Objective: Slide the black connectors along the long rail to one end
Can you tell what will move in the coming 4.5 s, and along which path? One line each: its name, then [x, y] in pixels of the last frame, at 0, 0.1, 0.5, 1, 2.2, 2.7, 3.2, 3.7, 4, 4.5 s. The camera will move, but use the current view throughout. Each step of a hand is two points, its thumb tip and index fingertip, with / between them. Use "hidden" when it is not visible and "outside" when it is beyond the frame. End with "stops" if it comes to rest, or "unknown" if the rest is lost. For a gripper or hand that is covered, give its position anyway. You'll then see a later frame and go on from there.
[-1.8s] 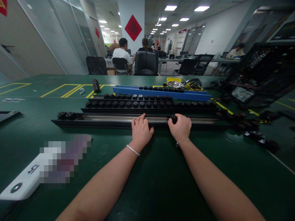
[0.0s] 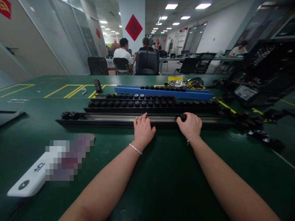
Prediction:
black connector: [183, 117] [184, 117] [185, 117] [186, 117] [192, 117] [194, 118] [196, 118] [198, 117] [200, 117] [203, 117]
right hand: [179, 118]/[183, 115] [180, 118]/[183, 115] [181, 118]/[183, 115] [182, 118]/[184, 115] [188, 118]/[190, 116] [190, 118]/[192, 117] [192, 118]/[194, 116] [194, 118]/[196, 116] [196, 118]/[199, 116] [199, 118]/[202, 116]

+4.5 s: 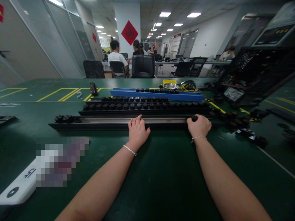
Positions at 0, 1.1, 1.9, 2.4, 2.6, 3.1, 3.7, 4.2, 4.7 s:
black connector: [194, 118] [199, 118] [202, 119] [205, 119] [205, 119] [208, 120] [212, 120] [214, 120] [216, 120]
right hand: [190, 119]/[193, 117] [195, 119]/[197, 118] [199, 120]/[200, 119] [200, 121]/[202, 119] [201, 121]/[202, 119] [204, 121]/[205, 119] [208, 122]/[209, 119] [210, 122]/[213, 119] [211, 121]/[214, 119]

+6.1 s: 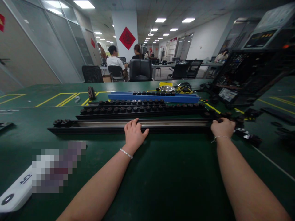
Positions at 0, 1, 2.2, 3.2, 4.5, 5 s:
black connector: [220, 120] [229, 124] hidden hidden hidden hidden
black connector: [68, 123] [68, 123] [68, 122] [70, 121] [78, 121] [80, 121]
left hand: [147, 129]/[142, 128] [137, 125]/[135, 120] [75, 122]/[68, 121] [79, 122]/[71, 121] [85, 122]/[77, 121] [88, 122]/[80, 121]
right hand: [213, 121]/[217, 120] [224, 125]/[227, 120] [196, 121]/[194, 119] stops

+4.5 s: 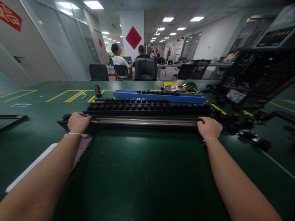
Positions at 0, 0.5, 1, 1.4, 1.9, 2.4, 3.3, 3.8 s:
black connector: [85, 115] [87, 115] [89, 115] [91, 115] [94, 115] [96, 115] [101, 116] [103, 116]
left hand: [92, 117]/[84, 116] [94, 117]/[87, 116] [96, 117]/[89, 116] [97, 117]/[90, 116] [99, 117]/[93, 116] [102, 118]/[95, 116] [106, 118]/[100, 116] [108, 118]/[102, 116]

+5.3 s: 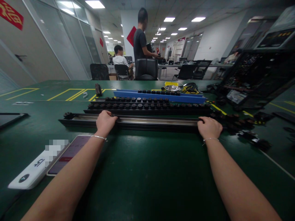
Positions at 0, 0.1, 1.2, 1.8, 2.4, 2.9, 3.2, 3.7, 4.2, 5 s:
black connector: [112, 115] [112, 115] [118, 115] [121, 116] [123, 116] [126, 116] [129, 117] [131, 119] [135, 118] [140, 119]
left hand: [117, 117]/[111, 114] [117, 117]/[111, 114] [122, 117]/[116, 114] [124, 117]/[119, 114] [126, 117]/[121, 114] [129, 117]/[124, 114] [132, 117]/[127, 114] [134, 121]/[127, 117] [136, 122]/[132, 119] [139, 124]/[136, 121]

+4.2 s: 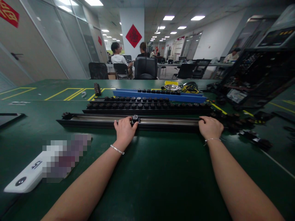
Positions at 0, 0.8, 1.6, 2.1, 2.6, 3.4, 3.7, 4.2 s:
black connector: [135, 118] [140, 119] [146, 119] [147, 119] [148, 119] [153, 119] [154, 120] [157, 120]
left hand: [136, 123]/[132, 119] [139, 124]/[136, 121] [144, 127]/[143, 123] [145, 127]/[144, 123] [145, 129]/[146, 123] [142, 131]/[147, 123] stops
right hand: [202, 121]/[199, 118] [202, 121]/[199, 118] [202, 121]/[199, 118] [201, 121]/[198, 118] [169, 122]/[166, 118] [151, 121]/[152, 117] [152, 121]/[153, 115] [155, 121]/[156, 116]

